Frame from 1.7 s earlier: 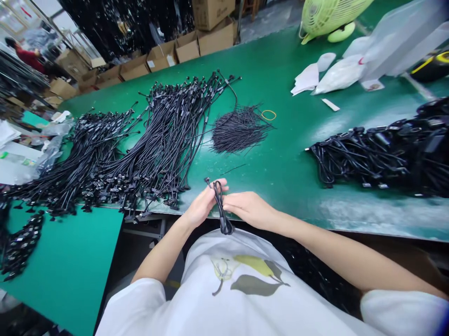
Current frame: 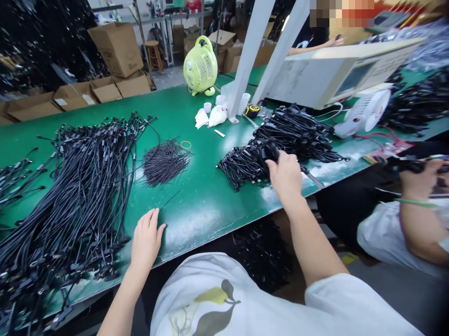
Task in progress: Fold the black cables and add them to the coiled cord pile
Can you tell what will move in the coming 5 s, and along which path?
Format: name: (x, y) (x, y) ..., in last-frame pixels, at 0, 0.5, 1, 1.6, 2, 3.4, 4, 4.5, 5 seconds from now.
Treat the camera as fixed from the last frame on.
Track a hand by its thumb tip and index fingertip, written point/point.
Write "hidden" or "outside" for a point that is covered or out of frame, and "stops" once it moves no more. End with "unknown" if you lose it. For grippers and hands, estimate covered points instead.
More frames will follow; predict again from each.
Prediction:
black cable: (271, 154) (250, 152) hidden hidden hidden hidden hidden hidden hidden
black cable: hidden hidden hidden (110, 217) (48, 186) (149, 228) (147, 232) (172, 241) (182, 255)
left hand: (163, 224)/(160, 209) (163, 222)/(163, 215) (91, 228)/(86, 220) (76, 277)/(84, 261) outside (127, 238)/(136, 237) (141, 239)/(156, 251) (178, 250)/(180, 262) (180, 242)/(195, 251)
right hand: (267, 160)/(272, 152) (241, 158)/(245, 157) (169, 210)/(161, 208) (122, 205)/(124, 203) (66, 114)/(87, 109) (188, 239)/(197, 239) (160, 214)/(166, 225) (160, 230)/(168, 226) (165, 208)/(166, 221)

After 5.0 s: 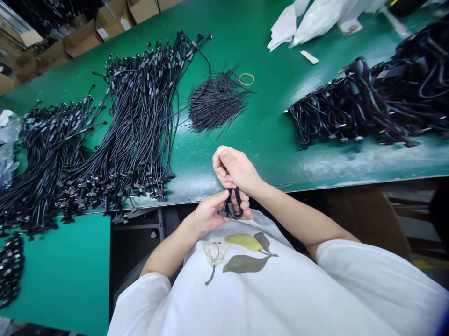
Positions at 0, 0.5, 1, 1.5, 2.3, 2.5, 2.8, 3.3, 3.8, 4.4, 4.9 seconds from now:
black cable: (233, 199) (212, 170) (222, 194) (215, 189) (212, 194) (217, 183) (215, 181) (216, 180) (217, 180) (218, 172) (200, 163)
left hand: (230, 188)/(244, 199) (220, 172)/(221, 183) (222, 190)/(221, 200) (220, 182)/(217, 190) (216, 179)/(216, 190) (218, 183)/(218, 181) (216, 181)/(218, 188) (215, 181)/(218, 182) (219, 182)/(219, 188) (213, 177)/(214, 185) (203, 165)/(206, 171)
right hand: (223, 147)/(218, 164) (222, 161)/(215, 151) (226, 188)/(230, 190) (223, 180)/(228, 182) (222, 184)/(226, 185) (220, 177)/(225, 179) (218, 176)/(224, 178) (217, 177)/(222, 176) (220, 180)/(225, 178) (222, 165)/(221, 165) (239, 112)/(240, 112)

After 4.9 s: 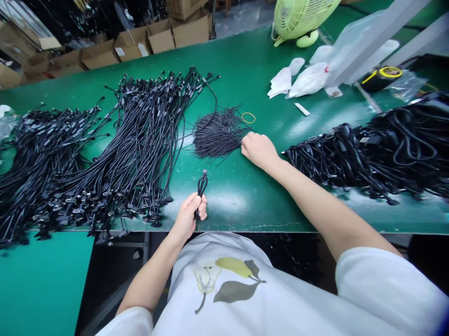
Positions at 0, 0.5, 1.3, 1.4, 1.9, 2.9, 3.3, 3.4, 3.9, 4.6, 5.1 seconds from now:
black cable: (201, 193) (206, 197) (214, 208) (211, 211) (207, 203) (214, 199) (219, 211) (220, 210) (229, 212) (244, 200) (231, 197)
black twist tie: (239, 143) (240, 150) hidden hidden hidden hidden (219, 212) (220, 211) hidden hidden hidden
left hand: (204, 196)/(206, 202) (209, 202)/(211, 206) (217, 207)/(220, 206) (218, 213)/(217, 214) (210, 206)/(216, 207) (207, 212)/(227, 220) (217, 211)/(225, 206) (220, 208)/(227, 201) (240, 221)/(240, 219) (244, 213)/(243, 199) (225, 192)/(223, 197)
right hand: (240, 145)/(241, 145) (245, 150)/(244, 153) (215, 218)/(214, 213) (215, 220)/(216, 216) (208, 207)/(214, 212) (217, 208)/(219, 215) (220, 214)/(221, 222) (222, 211)/(221, 217) (234, 212)/(237, 208) (257, 208)/(251, 195) (251, 210)/(240, 198)

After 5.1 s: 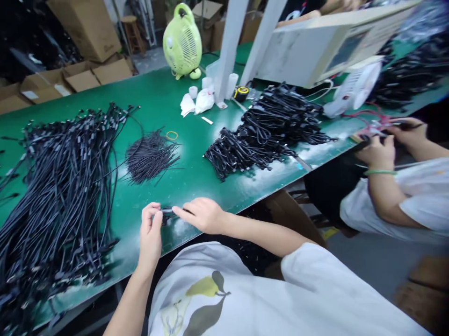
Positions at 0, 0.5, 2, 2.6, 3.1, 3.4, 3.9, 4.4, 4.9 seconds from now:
black cable: (167, 212) (183, 211) hidden hidden hidden hidden hidden hidden hidden
black cable: hidden hidden hidden (85, 178) (2, 160) outside (114, 233) (101, 205) (134, 221)
left hand: (159, 210)/(162, 215) (173, 196)/(175, 190) (112, 230)/(112, 222) (80, 237)/(78, 218) (33, 227)/(2, 215) outside/(23, 220) (85, 247)/(90, 238) (52, 244)/(65, 230) (117, 233)/(131, 230)
right hand: (186, 216)/(175, 209) (182, 214)/(176, 200) (173, 206)/(172, 205) (77, 162)/(86, 164) (12, 142)/(33, 145) outside/(32, 114) (134, 206)/(138, 206) (174, 195)/(171, 195) (132, 216)/(138, 206)

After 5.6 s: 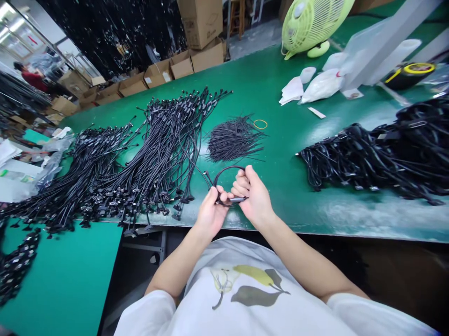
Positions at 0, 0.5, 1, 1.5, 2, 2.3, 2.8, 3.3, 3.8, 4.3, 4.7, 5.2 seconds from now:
black cable: (224, 187) (227, 192) (218, 190) (228, 206) (233, 211) (236, 214) (237, 217) (229, 207) (222, 205) (232, 219) (236, 218) (231, 204)
left hand: (213, 184)/(220, 191) (221, 195)/(225, 190) (210, 194)/(214, 211) (234, 216)/(235, 212) (232, 207)/(242, 214) (232, 213)/(244, 219) (240, 224)/(248, 221) (246, 221)/(241, 224) (234, 210)/(232, 216) (243, 236)/(243, 237) (240, 221)/(246, 224) (237, 209)/(238, 217)
right hand: (248, 163)/(240, 175) (239, 172)/(236, 180) (232, 175)/(233, 185) (221, 187)/(220, 184) (216, 177)/(217, 186) (224, 175)/(221, 186) (219, 175)/(220, 189) (216, 200)/(215, 181) (227, 198)/(220, 182) (225, 196)/(219, 194) (226, 182)/(226, 189) (232, 186)/(228, 179)

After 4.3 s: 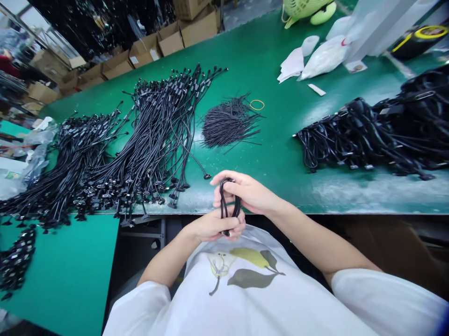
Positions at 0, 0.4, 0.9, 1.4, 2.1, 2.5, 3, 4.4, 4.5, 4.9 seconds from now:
black cable: (228, 204) (232, 203) (227, 190) (235, 205) (219, 177) (213, 171) (230, 177) (223, 176) (217, 172) (224, 187)
black twist tie: (252, 143) (252, 143) (252, 143) (252, 143) (252, 143) (252, 143) (232, 186) (217, 175) (216, 174) hidden
left hand: (239, 221)/(239, 221) (236, 206)/(242, 208) (233, 194)/(234, 202) (236, 208)/(232, 215) (219, 182)/(221, 191) (217, 177)/(219, 183) (231, 183)/(235, 176) (222, 179)/(230, 177) (215, 174)/(225, 170) (220, 183)/(234, 182)
right hand: (220, 182)/(213, 180) (220, 167)/(221, 175) (227, 171)/(223, 164) (238, 204)/(243, 205) (241, 157)/(241, 156) (257, 144)/(260, 144) (238, 186)/(236, 187) (223, 182)/(229, 189) (218, 176)/(225, 184) (228, 185)/(234, 193)

